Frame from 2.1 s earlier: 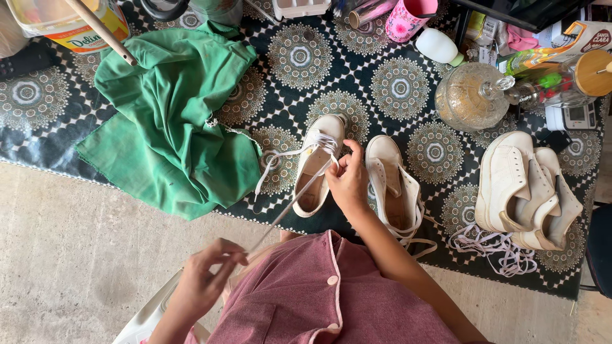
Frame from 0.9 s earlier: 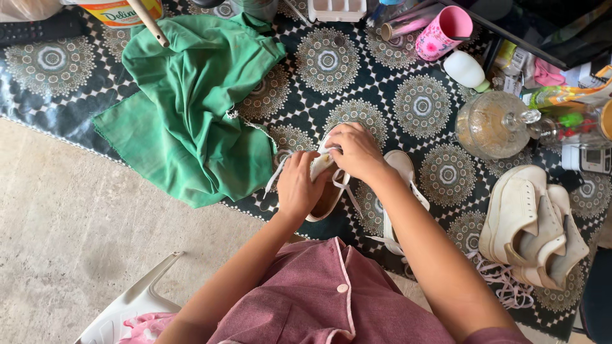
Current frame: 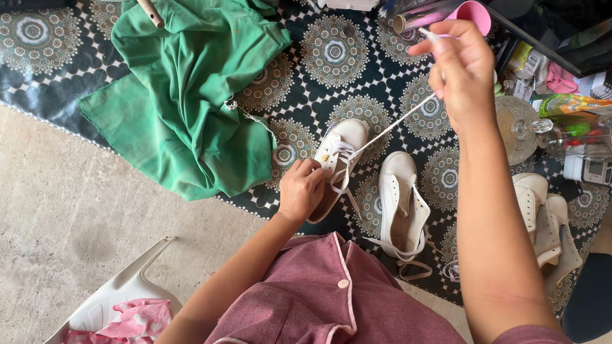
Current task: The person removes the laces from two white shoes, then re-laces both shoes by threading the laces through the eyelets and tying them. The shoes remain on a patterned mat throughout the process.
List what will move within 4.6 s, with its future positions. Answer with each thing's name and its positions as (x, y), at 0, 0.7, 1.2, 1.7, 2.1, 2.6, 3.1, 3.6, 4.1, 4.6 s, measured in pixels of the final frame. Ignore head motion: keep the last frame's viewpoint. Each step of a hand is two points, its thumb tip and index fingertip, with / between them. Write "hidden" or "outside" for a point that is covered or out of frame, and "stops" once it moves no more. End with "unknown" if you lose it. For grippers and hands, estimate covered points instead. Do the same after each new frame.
white shoelace: (354, 155) (342, 173) (338, 172) (332, 154) (334, 149) (331, 176) (332, 159) (333, 158) (334, 159) (343, 173)
left hand: (323, 176)/(329, 173) (323, 175)/(328, 172) (317, 171)/(321, 157) (318, 168)/(322, 153) (316, 166)/(322, 154) (311, 164)/(319, 152) (318, 160)/(322, 142) (316, 157)/(314, 137) (301, 164)/(319, 168) (317, 166)/(322, 169)
right hand: (437, 42)/(432, 32) (335, 151)/(332, 154) (328, 153)/(324, 151) (331, 170)/(339, 157) (328, 176)/(331, 174) (319, 308)/(318, 300) (338, 169)/(353, 173) (343, 172)/(347, 178) (338, 189)/(344, 187) (365, 219)/(360, 226)

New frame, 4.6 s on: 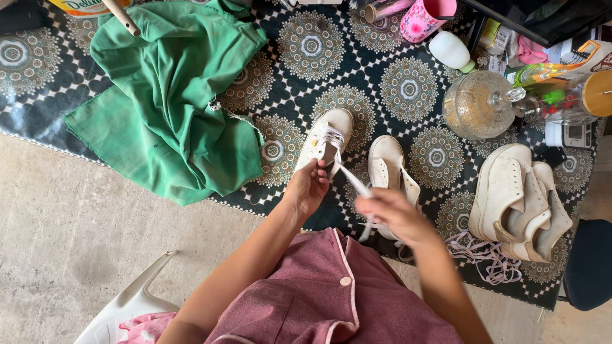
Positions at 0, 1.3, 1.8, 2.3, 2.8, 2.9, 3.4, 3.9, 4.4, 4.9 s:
white sneaker: (323, 151) (315, 156) (312, 158) (312, 158) (315, 156) (316, 157) (318, 166) (318, 163) stops
white shoelace: (338, 162) (334, 151) (330, 158) (325, 164) (320, 151) (320, 153) (315, 174) (318, 159) (325, 146) (320, 145)
left hand: (313, 160)/(317, 162) (317, 162)/(323, 165) (317, 162)/(323, 166) (320, 168)/(325, 163) (317, 162)/(322, 168) (316, 164)/(321, 170) (282, 226)/(286, 234) (243, 225)/(244, 223) (314, 161)/(313, 136) (308, 159)/(307, 148)
right hand: (365, 204)/(361, 211) (327, 148)/(322, 143) (326, 149)/(322, 149) (317, 155)/(316, 156) (317, 156)/(319, 151) (318, 156)/(321, 153) (321, 155)/(325, 155) (326, 163)/(333, 148) (334, 161)/(330, 159) (318, 155)/(317, 149)

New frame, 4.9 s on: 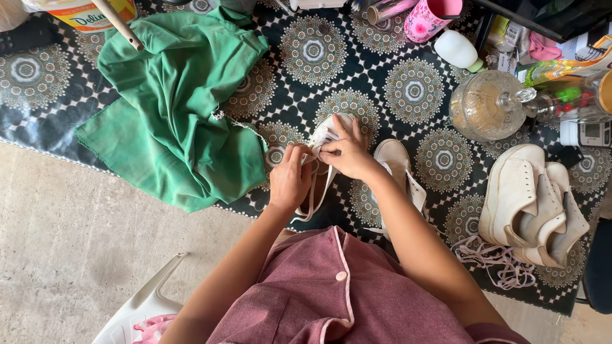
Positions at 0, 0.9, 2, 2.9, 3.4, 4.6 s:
white sneaker: (321, 164) (323, 164) (352, 156) (352, 159) (350, 164) (336, 172)
white shoelace: (322, 148) (340, 143) (344, 150) (342, 148) (333, 154) (335, 147)
left hand: (309, 163)/(308, 152) (308, 159)/(310, 148) (334, 165)/(334, 164) (333, 165)/(332, 166) (261, 198)/(260, 195) (318, 151)/(313, 153)
right hand: (321, 159)/(321, 153) (413, 110)/(417, 134) (343, 159)/(345, 159) (340, 162)/(360, 144) (342, 163)/(374, 134) (372, 141)/(361, 149)

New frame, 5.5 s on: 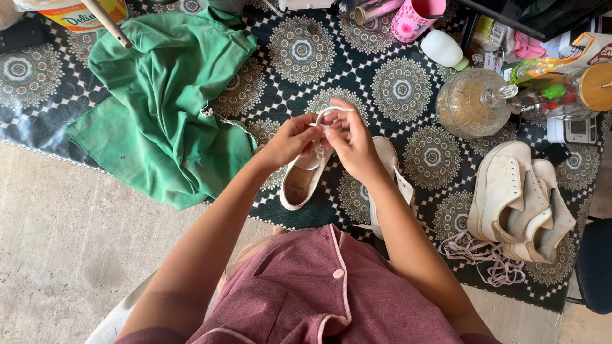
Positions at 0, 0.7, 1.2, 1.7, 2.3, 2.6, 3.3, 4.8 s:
white shoelace: (321, 129) (314, 129) (320, 153) (320, 141) (321, 140) (319, 139) (321, 132) (325, 130)
left hand: (321, 129)/(329, 126) (326, 142)/(331, 130) (322, 148)/(327, 136) (288, 146)/(282, 144) (314, 162)/(314, 151) (300, 158)/(294, 158) (323, 143)/(324, 140) (318, 152)/(323, 140)
right hand: (327, 131)/(330, 104) (327, 153)/(329, 134) (327, 145)/(321, 139) (370, 147)/(369, 145) (331, 154)/(333, 149) (330, 159)/(335, 162) (329, 147)/(327, 140) (322, 152)/(330, 144)

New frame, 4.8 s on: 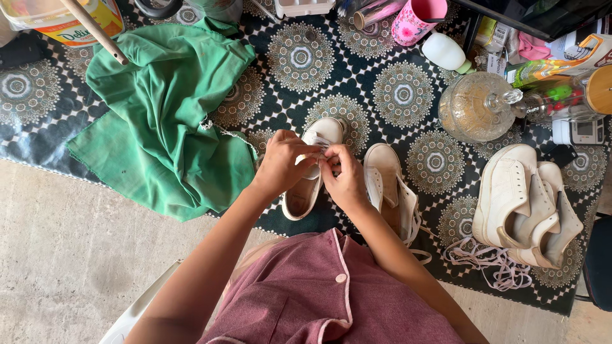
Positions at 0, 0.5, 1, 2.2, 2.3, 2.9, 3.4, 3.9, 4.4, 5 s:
white sneaker: (311, 169) (311, 169) (311, 169) (317, 170) (320, 163) (328, 142) (321, 151) (309, 135) (303, 121) (313, 142)
white sneaker: (390, 193) (390, 193) (390, 193) (390, 193) (390, 193) (390, 193) (390, 193) (390, 193) (390, 193) (364, 192)
white shoelace: (318, 150) (318, 153) (318, 151) (310, 120) stops
left hand: (314, 161)/(319, 149) (316, 160)/(319, 157) (315, 157)/(320, 157) (294, 181)/(293, 161) (293, 179)/(292, 156) (299, 162)/(303, 141) (297, 165)/(296, 125) (285, 141)/(289, 109) (309, 173)/(308, 147) (345, 211)/(340, 193)
right hand: (319, 161)/(326, 153) (324, 163)/(327, 160) (321, 162)/(324, 161) (310, 189)/(333, 162) (315, 193)/(341, 156) (343, 167)/(351, 136) (338, 164)/(354, 132) (315, 143)/(335, 112) (420, 190)/(429, 175) (369, 218)/(373, 206)

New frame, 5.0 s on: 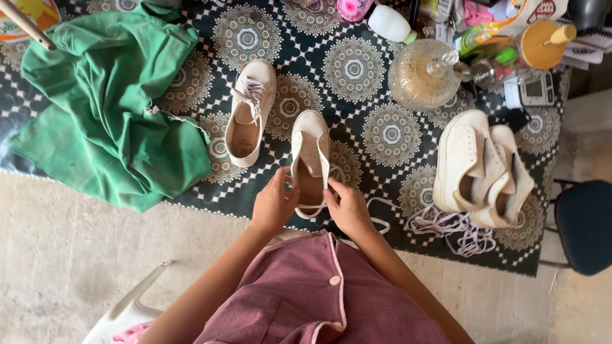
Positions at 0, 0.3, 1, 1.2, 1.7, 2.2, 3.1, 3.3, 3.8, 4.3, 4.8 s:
white shoelace: (368, 212) (357, 203) (378, 142) (375, 145) (374, 123) (310, 152) (330, 165) (326, 169) (329, 172) (326, 177) (363, 122)
left hand: (297, 187)/(290, 169) (307, 203)/(284, 184) (257, 161)/(251, 142) (341, 152)/(335, 118) (341, 179)/(338, 196) (303, 176)/(305, 185) (307, 157)/(338, 164) (313, 145)/(329, 150) (325, 151)/(342, 155) (330, 158)/(341, 172) (327, 165)/(339, 178)
right hand: (325, 191)/(329, 179) (341, 211)/(341, 188) (402, 130)/(393, 118) (376, 135)/(370, 134) (388, 64)/(388, 36) (323, 146)/(312, 134) (334, 173)/(328, 179) (346, 192)/(338, 193) (351, 178)/(338, 150) (327, 149)/(316, 143) (409, 67)/(396, 64)

